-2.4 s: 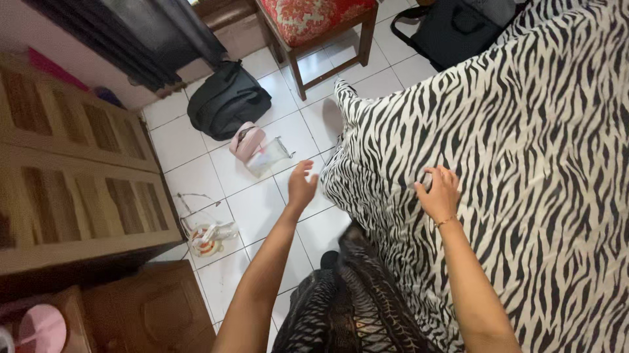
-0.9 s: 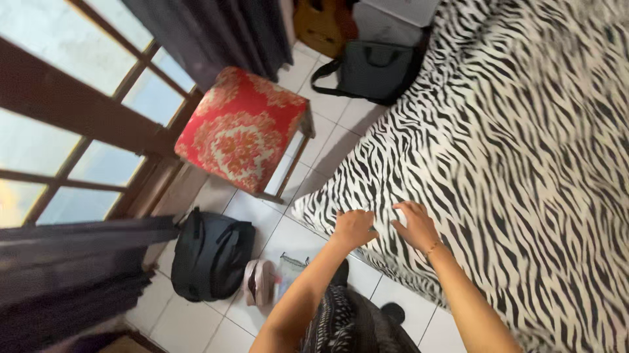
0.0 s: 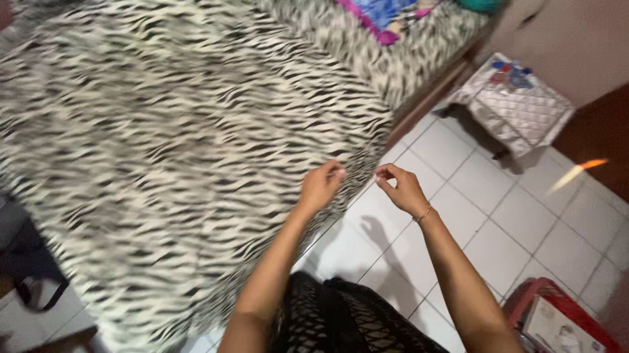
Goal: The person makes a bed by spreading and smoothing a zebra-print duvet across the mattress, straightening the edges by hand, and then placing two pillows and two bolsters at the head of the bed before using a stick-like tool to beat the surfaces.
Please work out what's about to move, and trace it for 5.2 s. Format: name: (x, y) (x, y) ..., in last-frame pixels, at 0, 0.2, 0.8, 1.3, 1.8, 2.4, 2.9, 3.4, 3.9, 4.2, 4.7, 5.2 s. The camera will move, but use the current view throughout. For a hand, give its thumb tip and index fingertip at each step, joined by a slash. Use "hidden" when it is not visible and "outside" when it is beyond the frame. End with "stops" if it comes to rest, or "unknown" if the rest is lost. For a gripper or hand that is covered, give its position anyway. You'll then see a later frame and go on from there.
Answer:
zebra-print duvet: (182, 162) (182, 162) (182, 162) (182, 162) (185, 69) (184, 40) (189, 57) (205, 62) (254, 88) (284, 72) (345, 43) (339, 47)
left hand: (344, 174)/(340, 171) (330, 142)/(331, 145) (343, 53)/(337, 55) (332, 58)/(301, 60) (319, 47)/(297, 57) (325, 25)/(297, 33) (305, 24)/(303, 31) (320, 42)/(304, 37) (400, 77)/(367, 78) (418, 110)/(397, 112) (447, 95)/(442, 96) (444, 101)/(442, 103)
right hand: (377, 180)/(377, 173) (400, 151)/(398, 145) (376, 59)/(374, 59) (322, 14)/(320, 15) outside outside outside (299, 26)/(299, 14) (364, 92)/(366, 99) (398, 116)/(394, 119) (430, 87)/(436, 87) (435, 83)/(438, 83)

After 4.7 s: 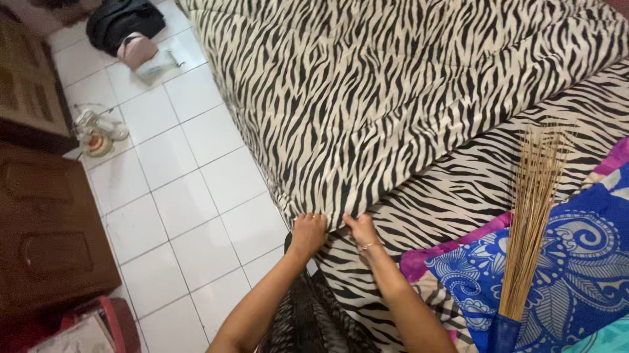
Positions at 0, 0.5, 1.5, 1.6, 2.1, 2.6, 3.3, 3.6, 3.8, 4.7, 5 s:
zebra-print duvet: (364, 74) (377, 81) (416, 80) stops
left hand: (324, 232)/(321, 224) (337, 244)/(336, 243) (292, 186)/(300, 189) (267, 174)/(277, 177) (190, 110)/(204, 113) (158, 45)/(170, 55) outside outside outside outside outside
right hand: (344, 216)/(346, 225) (357, 229)/(359, 236) (292, 187)/(309, 185) (259, 179)/(268, 174) (183, 112)/(190, 106) (155, 52)/(163, 52) outside outside outside outside outside

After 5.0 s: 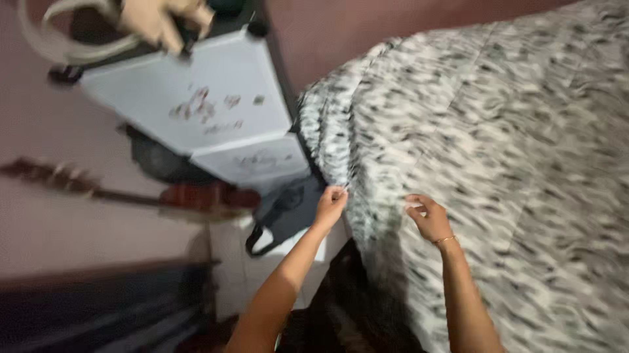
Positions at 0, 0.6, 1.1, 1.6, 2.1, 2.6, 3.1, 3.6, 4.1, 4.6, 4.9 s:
zebra-print duvet: (491, 176) (517, 159) (511, 160) (479, 165) (471, 173) (529, 229) (529, 229) (529, 229) (529, 229) (529, 229) (540, 269)
left hand: (347, 194)/(342, 190) (363, 112)/(345, 102) (355, 95)/(350, 96) (346, 91)/(344, 99) (334, 105)/(323, 111) (390, 104)/(371, 84) (418, 139)/(422, 101) (470, 131)/(488, 93) (466, 165)/(476, 137) (420, 347)/(453, 330) outside
right hand: (407, 207)/(407, 197) (388, 143)/(390, 134) (381, 134)/(382, 129) (381, 120)/(387, 117) (381, 126)/(386, 116) (401, 137)/(416, 122) (430, 158)/(452, 144) (483, 121)/(513, 115) (496, 227)/(525, 230) outside outside

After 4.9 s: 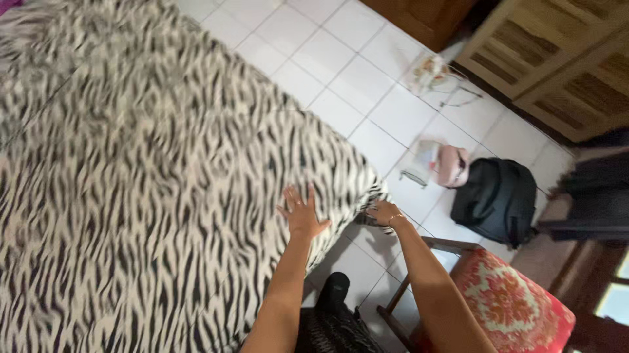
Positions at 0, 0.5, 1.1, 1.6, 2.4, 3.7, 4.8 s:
zebra-print duvet: (157, 186) (192, 141) (192, 141) (192, 141) (192, 141) (204, 174) (197, 225)
left hand: (332, 221)/(309, 186) (356, 186)/(328, 169) (362, 120)/(334, 109) (313, 121)/(292, 135) (252, 67)/(240, 88) (205, 45)/(202, 75) outside
right hand: (366, 210)/(375, 188) (405, 154)/(406, 147) (398, 94)/(392, 93) (358, 71)/(350, 73) (255, 5)/(249, 9) (166, 44)/(178, 41) outside

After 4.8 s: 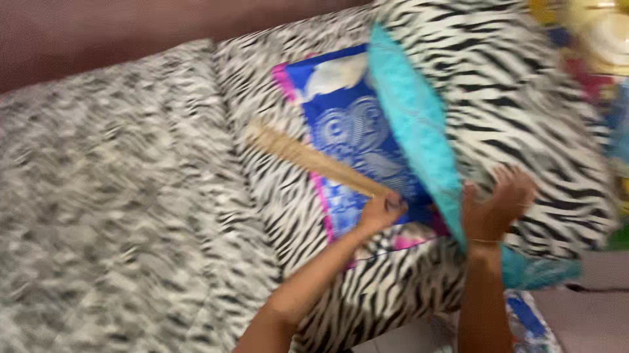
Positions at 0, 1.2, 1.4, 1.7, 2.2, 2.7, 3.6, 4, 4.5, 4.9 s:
zebra-print bolster: (501, 123) (369, 157) (258, 222) (250, 258) stops
turquoise patterned bolster: (425, 147) (425, 147) (425, 147) (425, 147) (425, 147) (464, 153) (255, 65) (134, 37) (177, 68) (174, 52)
left hand: (404, 207)/(396, 203) (236, 134)/(269, 109) (181, 240)/(201, 219) (218, 253)/(181, 254) (282, 221)/(259, 218) (414, 133)/(380, 143) (283, 117)/(281, 99) (129, 75)/(167, 58) (193, 126)/(182, 128) (190, 109)/(173, 115)
right hand: (467, 180)/(496, 168) (523, 246)/(535, 259) (450, 239)/(463, 239) (361, 212)/(369, 185) (420, 190)/(435, 184) (445, 206)/(479, 198) (375, 185)/(424, 181) (274, 113)/(304, 83) (260, 124)/(255, 93) (270, 109)/(257, 84)

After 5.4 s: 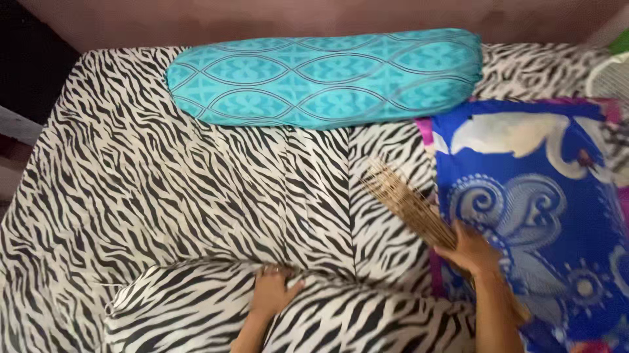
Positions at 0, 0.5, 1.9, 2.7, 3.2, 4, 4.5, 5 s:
zebra-print bolster: (290, 314) (308, 337) (273, 325) (288, 199) (239, 174) stops
stick broom with blue handle: (437, 230) (548, 274) (484, 309) (606, 140) (513, 205) (381, 239) (505, 268) (517, 233)
blue patterned pillow with pink trim: (531, 221) (531, 221) (531, 221) (531, 221) (531, 221) (531, 221) (451, 221) (453, 243)
left hand: (305, 286)/(295, 276) (331, 284)/(331, 273) (276, 289)/(243, 287) (176, 241)/(131, 256) (309, 222)/(293, 208) (373, 243)/(394, 244) (391, 280)/(378, 278) outside/(339, 341)
right hand: (430, 241)/(447, 212) (510, 292)/(524, 293) (455, 336)/(474, 312) (533, 174)/(595, 153) (476, 237)/(494, 224) (419, 324)/(447, 283) (487, 341)/(509, 333) (490, 303)/(511, 301)

